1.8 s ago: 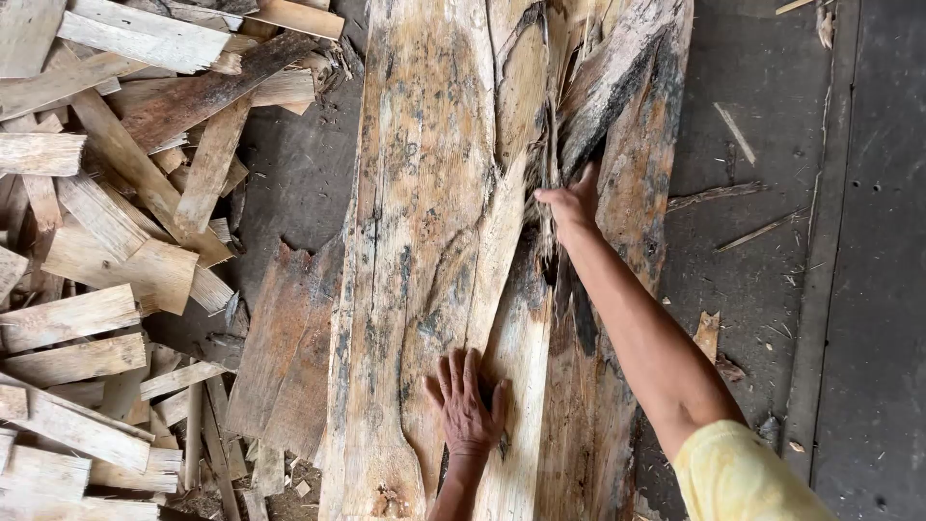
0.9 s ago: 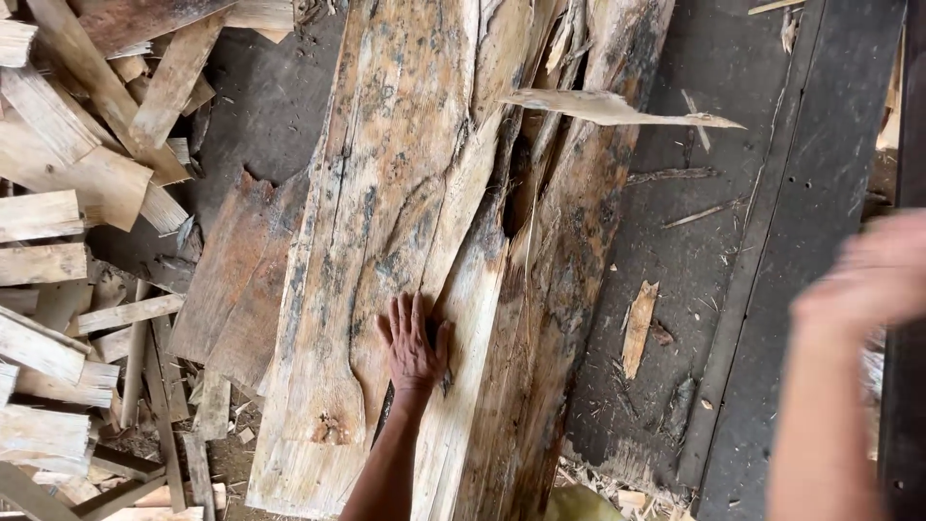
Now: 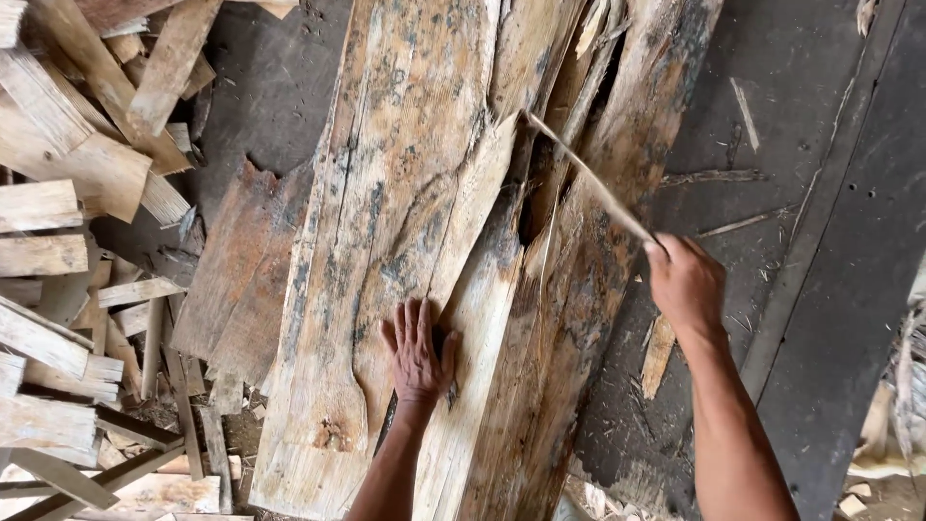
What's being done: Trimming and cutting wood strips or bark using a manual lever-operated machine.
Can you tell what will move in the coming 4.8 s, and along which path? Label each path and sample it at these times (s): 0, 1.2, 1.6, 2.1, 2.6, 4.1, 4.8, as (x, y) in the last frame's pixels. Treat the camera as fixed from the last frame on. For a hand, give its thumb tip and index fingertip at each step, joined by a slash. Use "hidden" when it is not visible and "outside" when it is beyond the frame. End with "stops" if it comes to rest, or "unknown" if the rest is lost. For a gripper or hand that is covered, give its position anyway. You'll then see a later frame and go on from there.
narrow curved veneer strip: (590, 178) (582, 224) (551, 279) (531, 309) (648, 344) (560, 254) (625, 205)
small dark bark piece: hidden hidden hidden (370, 412) (370, 412) (544, 430) hidden
mottled veneer sheet with narrow tail: (379, 166) (379, 166) (379, 166) (379, 166) (379, 166) (379, 166) (395, 152)
long orange-stained veneer piece with dark knot: (405, 246) (405, 246) (405, 246) (405, 246) (405, 246) (405, 246) (413, 225)
left hand: (453, 334)/(422, 300) (485, 279)/(484, 298) (526, 265)/(540, 255) (512, 349)/(511, 344) (471, 460)/(478, 407) (407, 430)/(392, 393) (358, 408)/(356, 388)
right hand: (652, 245)/(655, 245) (507, 475)/(546, 398) (567, 475)/(546, 440) (504, 463)/(538, 429) (529, 466)/(539, 450) (557, 407)/(568, 425) (546, 351)/(595, 339)

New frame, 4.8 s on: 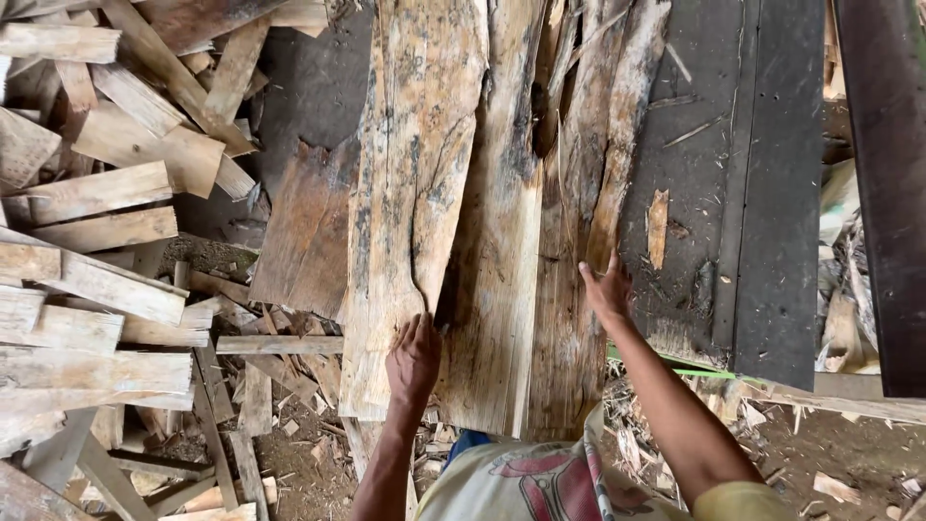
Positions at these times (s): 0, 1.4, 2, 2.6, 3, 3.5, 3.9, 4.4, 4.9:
narrow curved veneer strip: (625, 130) (627, 120) (660, 110) (672, 131) (554, 151) (571, 159) (571, 163) (572, 157) (552, 104)
mottled veneer sheet with narrow tail: (412, 145) (296, 183) (348, 122) (321, 164) (333, 118) (346, 99) (356, 84) (369, 64) (332, 83)
long orange-stained veneer piece with dark knot: (441, 195) (342, 198) (377, 197) (347, 209) (345, 196) (308, 182) (290, 150) (353, 185) (369, 157)
left hand: (434, 327)/(427, 314) (318, 317)/(310, 317) (348, 316)/(346, 327) (315, 343)/(312, 351) (303, 298)/(305, 284) (268, 240)/(262, 228) (280, 228)/(278, 212) (312, 241)/(320, 223) (358, 216)/(364, 220)
right hand: (581, 265)/(619, 249) (591, 273)/(608, 237) (637, 263)/(644, 234) (640, 297)/(650, 271) (525, 326)/(558, 285) (521, 323)/(552, 281) (520, 326)/(549, 285) (521, 330)/(547, 286) (463, 284)/(476, 225)

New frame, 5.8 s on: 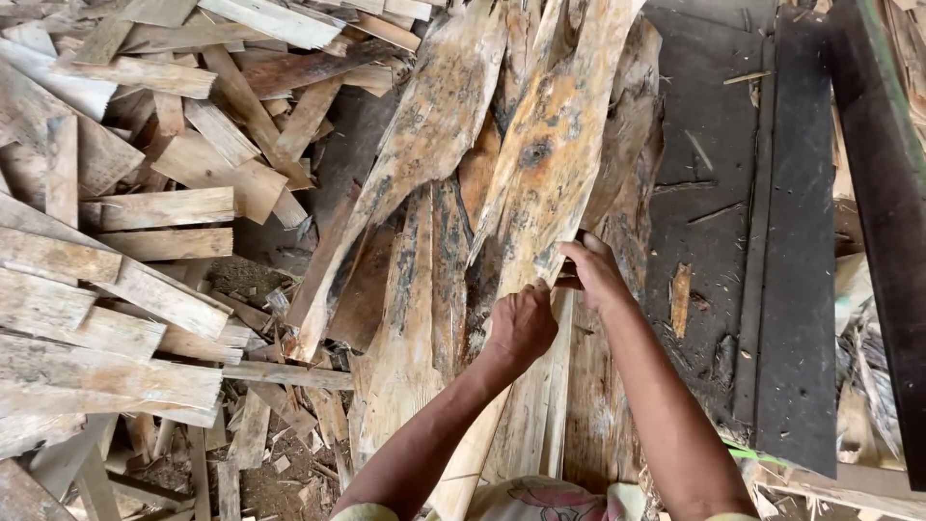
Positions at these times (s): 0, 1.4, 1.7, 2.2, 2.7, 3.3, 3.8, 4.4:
narrow curved veneer strip: hidden (611, 182) (611, 182) (606, 197) (578, 218) (633, 200) stops
long orange-stained veneer piece with dark knot: (538, 195) (684, 241) (717, 300) (715, 296) (829, 264) (796, 310) (815, 298) (845, 313)
green cutter lever with blade: (883, 217) (883, 217) (883, 217) (883, 217) (883, 217) (883, 217) outside outside
left hand: (540, 305)/(536, 298) (454, 238)/(449, 224) (462, 228)/(432, 200) (569, 331)/(557, 298) (558, 342)/(543, 302) (707, 506)/(682, 461) (753, 518)/(740, 506) outside/(773, 511)
right hand: (556, 240)/(558, 237) (736, 276)/(733, 270) (763, 372)/(758, 365) (750, 373)/(764, 350) (841, 341)/(850, 313) (778, 479)/(789, 464) outside outside

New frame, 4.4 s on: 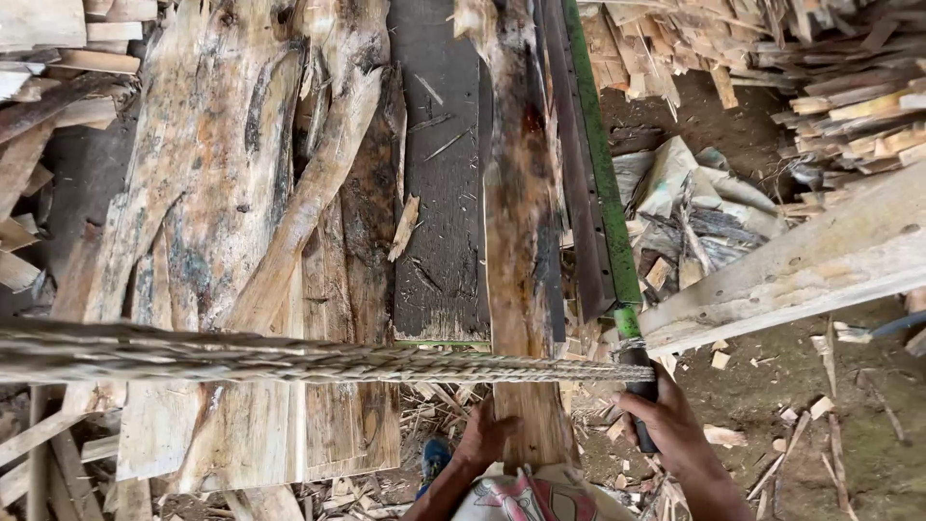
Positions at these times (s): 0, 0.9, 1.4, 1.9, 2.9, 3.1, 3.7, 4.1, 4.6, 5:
long orange-stained veneer piece with dark knot: (521, 217) (543, 209) (535, 187) (537, 202) (507, 185) (503, 180) (491, 155) (512, 201) (512, 219) (532, 226)
green cutter lever with blade: (590, 159) (591, 179) (597, 180) (601, 196) (584, 182) (584, 169) (582, 157) stops
left hand: (520, 420)/(516, 396) (537, 394)/(527, 383) (532, 328)/(511, 306) (536, 318)/(519, 312) (492, 327)/(473, 308) (519, 338)/(483, 298) (472, 291)/(471, 271) (490, 350)/(485, 334) (511, 418)/(499, 391) (522, 413)/(508, 385)
right hand: (614, 398)/(624, 362) (607, 394)/(623, 371) (621, 397)/(633, 368) (632, 392)/(644, 358) (606, 379)/(628, 357) (605, 380)/(626, 354) (603, 386)/(620, 352) (608, 396)/(621, 357) (616, 376)/(624, 346) (613, 381)/(620, 362)

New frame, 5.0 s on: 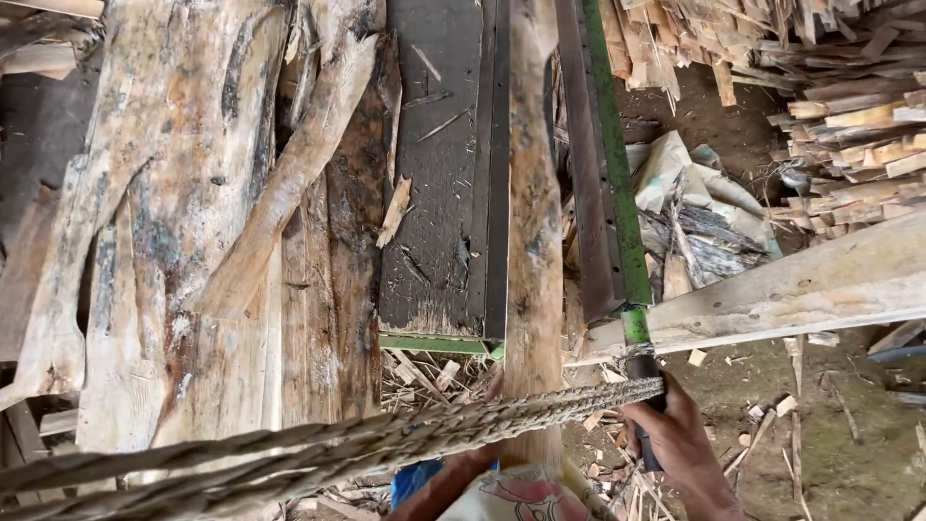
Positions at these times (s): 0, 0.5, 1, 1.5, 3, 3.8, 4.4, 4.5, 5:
long orange-stained veneer piece with dark knot: (534, 217) (544, 198) (543, 209) (546, 193) (535, 190) (535, 196) (542, 196) (534, 190) (479, 204)
green cutter lever with blade: (598, 152) (593, 161) (599, 164) (597, 170) (578, 176) (574, 196) (578, 202) (574, 190) (590, 158)
left hand: (515, 411)/(502, 382) (531, 375)/(516, 348) (528, 383)/(512, 346) (537, 352)/(520, 318) (529, 321)/(514, 294) (535, 300)/(517, 268) (536, 295)/(522, 260) (529, 301)/(513, 266) (449, 334)/(414, 300)
right hand: (622, 396)/(627, 374) (619, 402)/(625, 379) (621, 400)/(628, 384) (611, 398)/(623, 384) (600, 389)/(613, 370) (589, 391)/(599, 374) (583, 388)/(598, 372) (591, 395)/(601, 373) (605, 399)/(624, 382)

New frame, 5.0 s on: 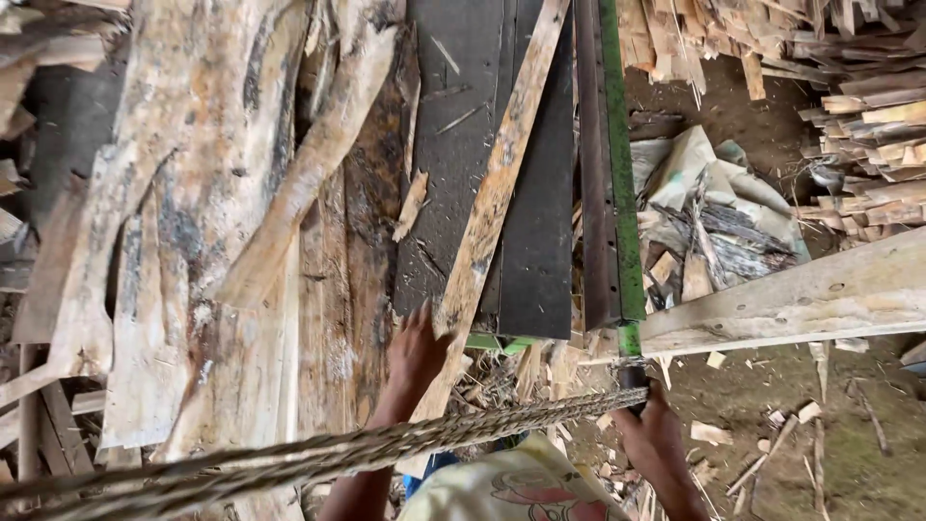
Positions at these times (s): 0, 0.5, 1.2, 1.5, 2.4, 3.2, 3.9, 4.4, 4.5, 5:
long orange-stained veneer piece with dark knot: (492, 203) (487, 198) (331, 275) (312, 238) (366, 184) (366, 222) (354, 243) (70, 339) outside hidden
green cutter lever with blade: (608, 159) (606, 152) (617, 206) (627, 219) (595, 192) (584, 167) (566, 159) (595, 217) (589, 188) (613, 240)
left hand: (456, 333)/(423, 297) (465, 245)/(460, 231) (213, 277)/(214, 272) (243, 227)/(236, 222) (313, 261)/(290, 237) (380, 389)/(344, 366) (363, 403)/(360, 374) (225, 481)/(206, 458) (140, 493)/(124, 473) (224, 379)/(213, 355)
right hand: (613, 406)/(633, 390) (609, 397)/(634, 380) (624, 411)/(645, 381) (651, 408)/(669, 377) (627, 406)/(636, 385) (608, 392)/(628, 398) (598, 394)/(615, 394) (611, 382)/(625, 379) (618, 392)/(635, 392) (626, 410)/(626, 385)

